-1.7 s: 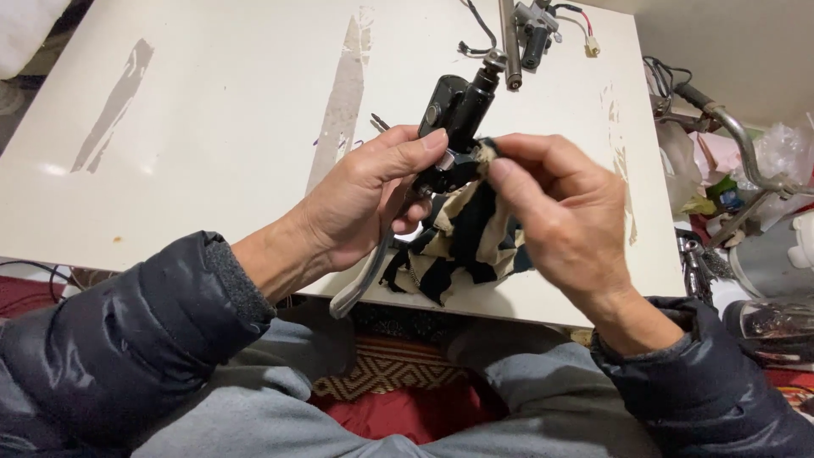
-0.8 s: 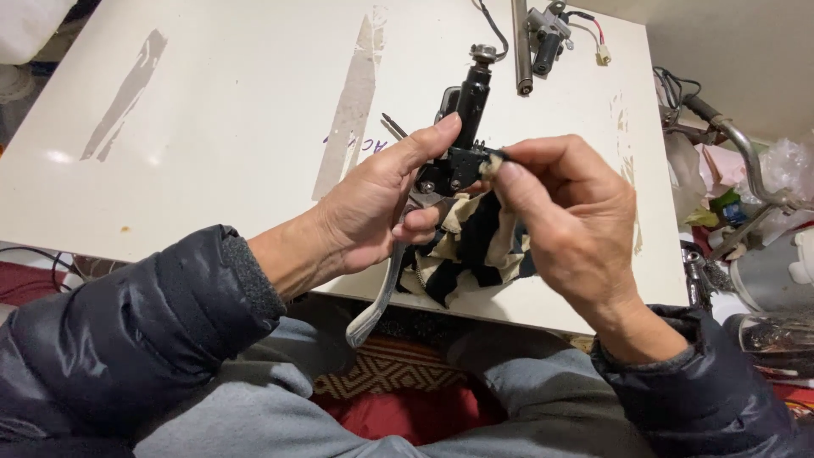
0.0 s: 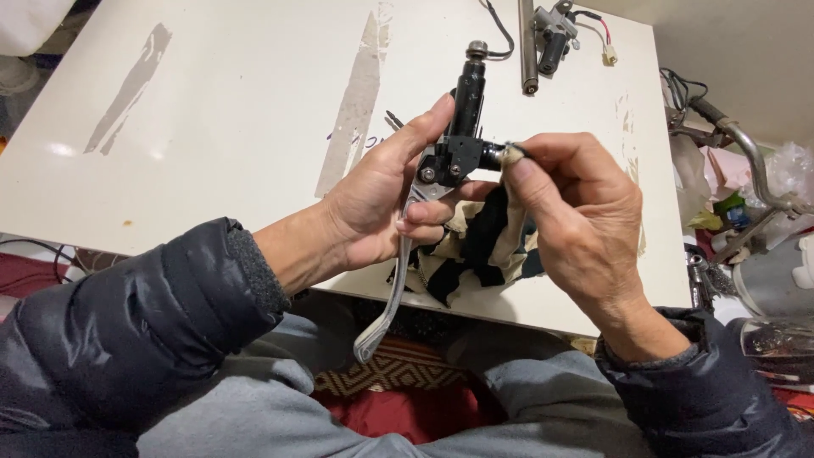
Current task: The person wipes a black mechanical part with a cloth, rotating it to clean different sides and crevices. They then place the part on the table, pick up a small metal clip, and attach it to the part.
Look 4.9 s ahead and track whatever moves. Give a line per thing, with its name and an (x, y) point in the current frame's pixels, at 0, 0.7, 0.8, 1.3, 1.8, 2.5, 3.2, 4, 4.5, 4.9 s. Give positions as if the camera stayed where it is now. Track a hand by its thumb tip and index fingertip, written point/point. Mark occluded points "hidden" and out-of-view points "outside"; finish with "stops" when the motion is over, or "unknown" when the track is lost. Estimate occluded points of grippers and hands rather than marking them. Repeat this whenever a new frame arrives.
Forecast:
black brake master cylinder with silver lever: (452, 150) (451, 145) (448, 141) (446, 142) (441, 136) (418, 119) (455, 89) (420, 96) (436, 81) (448, 30)
black and beige striped cloth: (477, 242) (468, 243) (466, 242) (453, 256) (461, 242) (458, 245) stops
left hand: (435, 102)/(479, 149) (433, 95)/(472, 149) (427, 92)/(473, 146) (425, 97)/(463, 152) (422, 89)/(460, 148) (391, 71)/(437, 126) (444, 133)/(455, 104) (427, 150)/(397, 75) (433, 169)/(411, 124) (393, 179)/(382, 153)
right hand: (514, 173)/(515, 155) (486, 164)/(489, 154) (489, 165)/(493, 153) (449, 193)/(442, 183) (486, 183)/(477, 167) (461, 208)/(467, 215) (435, 250)/(422, 233) (475, 222)/(442, 202) (476, 166)/(465, 186) (461, 104)/(457, 125)

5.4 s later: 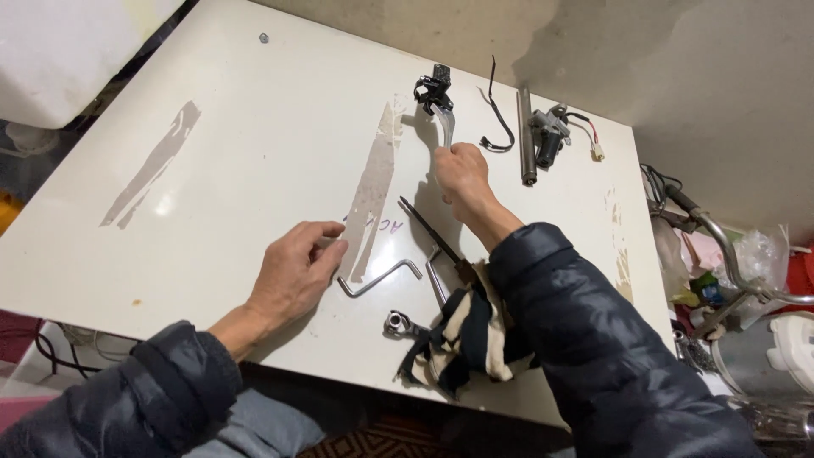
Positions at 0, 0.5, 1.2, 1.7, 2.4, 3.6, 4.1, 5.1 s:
black brake master cylinder with silver lever: (436, 99) (431, 74) stops
right hand: (447, 155)/(437, 162) (432, 114)/(426, 127) (421, 116)/(428, 121) (417, 123)/(430, 123) (417, 115)/(434, 122) (546, 224)/(555, 223) (546, 228)/(555, 223) (502, 158)/(500, 152)

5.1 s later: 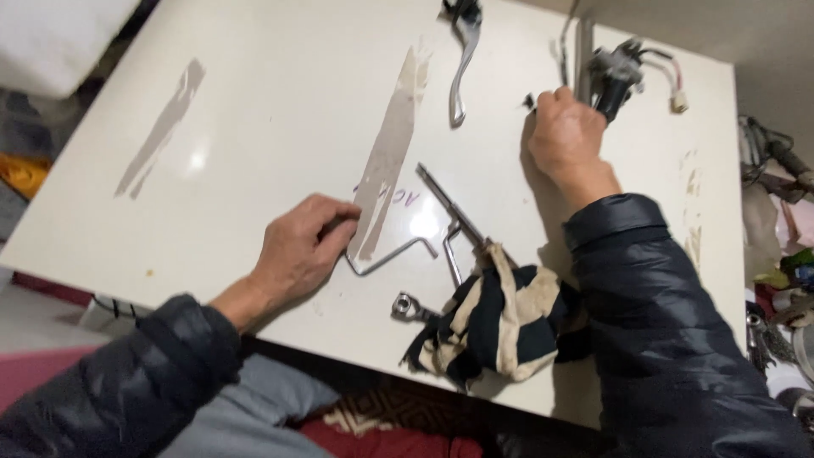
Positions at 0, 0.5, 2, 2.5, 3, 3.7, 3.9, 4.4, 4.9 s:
black brake master cylinder with silver lever: (466, 23) (466, 23) outside outside (543, 101) (441, 274) (450, 277) (449, 267) (455, 274)
short black wire with clip connectors: (562, 64) (532, 120) (558, 339) (559, 334) (633, 298) (515, 346) (542, 357) (524, 454) (478, 444)
left hand: (351, 222)/(357, 212) (357, 212)/(362, 203) (483, 31)/outside (500, 0)/outside (509, 88)/(543, 118) (445, 360)/(472, 252) (452, 373)/(481, 246) (470, 357)/(479, 241) (485, 358)/(477, 229)
right hand: (549, 120)/(547, 112) (594, 160)/(589, 145) (666, 402)/(670, 384) (671, 406)/(673, 389) (718, 390)/(726, 352) (585, 346)/(565, 308) (581, 338)/(563, 307) (569, 330)/(544, 305) (515, 347)/(508, 321)

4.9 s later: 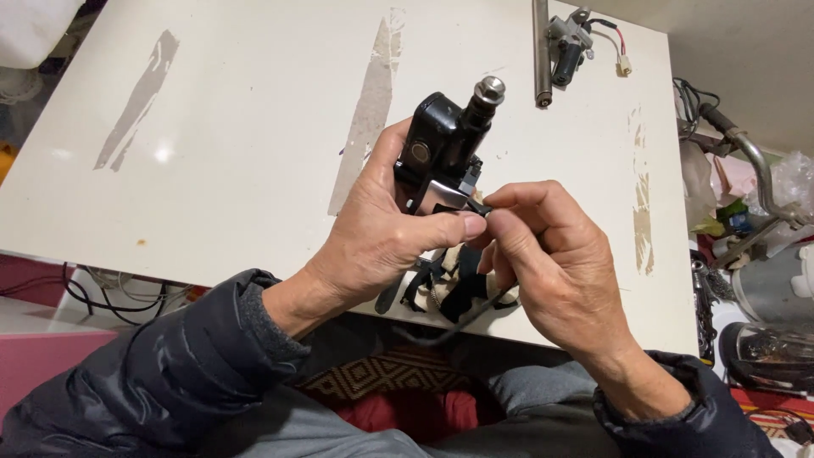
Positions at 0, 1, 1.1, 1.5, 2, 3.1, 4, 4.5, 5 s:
black brake master cylinder with silver lever: (439, 159) (451, 175) (452, 176) (456, 178) (458, 181) (459, 189) (467, 182) (473, 188) (455, 203)
short black wire with clip connectors: (473, 316) (497, 300) (497, 304) (500, 301) (495, 313) (483, 301) (495, 293) (495, 297) (461, 286)
left hand: (471, 227)/(453, 122) (471, 244)/(469, 136) (468, 246)/(467, 135) (470, 252)/(470, 137) (475, 247)/(470, 139) (476, 246)/(468, 143) (474, 242)/(475, 138) (476, 249)/(482, 147) (470, 252)/(463, 121)
right hand: (496, 223)/(488, 205) (520, 208)/(512, 200) (524, 207)/(516, 198) (527, 208)/(519, 202) (527, 199)/(512, 205) (508, 214)/(501, 215) (526, 208)/(522, 207) (518, 216)/(511, 213) (526, 225)/(517, 202)

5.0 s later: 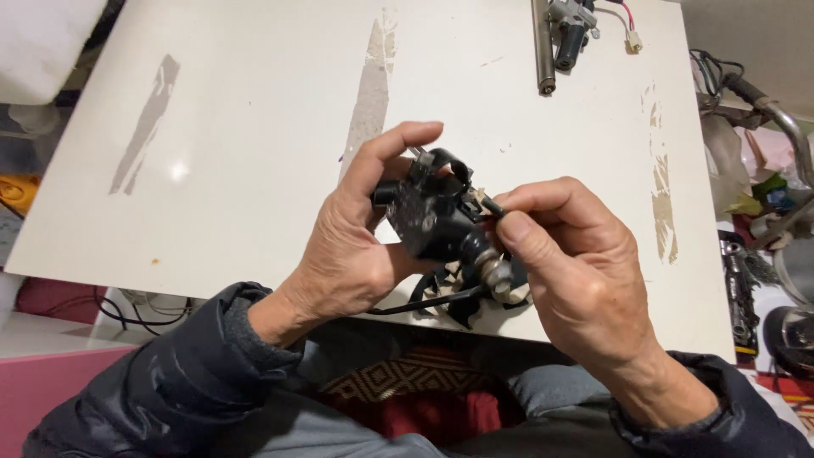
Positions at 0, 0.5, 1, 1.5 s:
black brake master cylinder with silver lever: (435, 214) (443, 230) (452, 244) (452, 244)
short black wire with clip connectors: (448, 298) (428, 299) (426, 312) (438, 307)
left hand: (457, 262)/(434, 130) (458, 263)/(451, 158) (456, 274)/(462, 171) (461, 271)/(463, 171)
right hand: (512, 231)/(502, 208) (507, 251)/(498, 236) (526, 261)/(507, 248) (507, 257)/(502, 239)

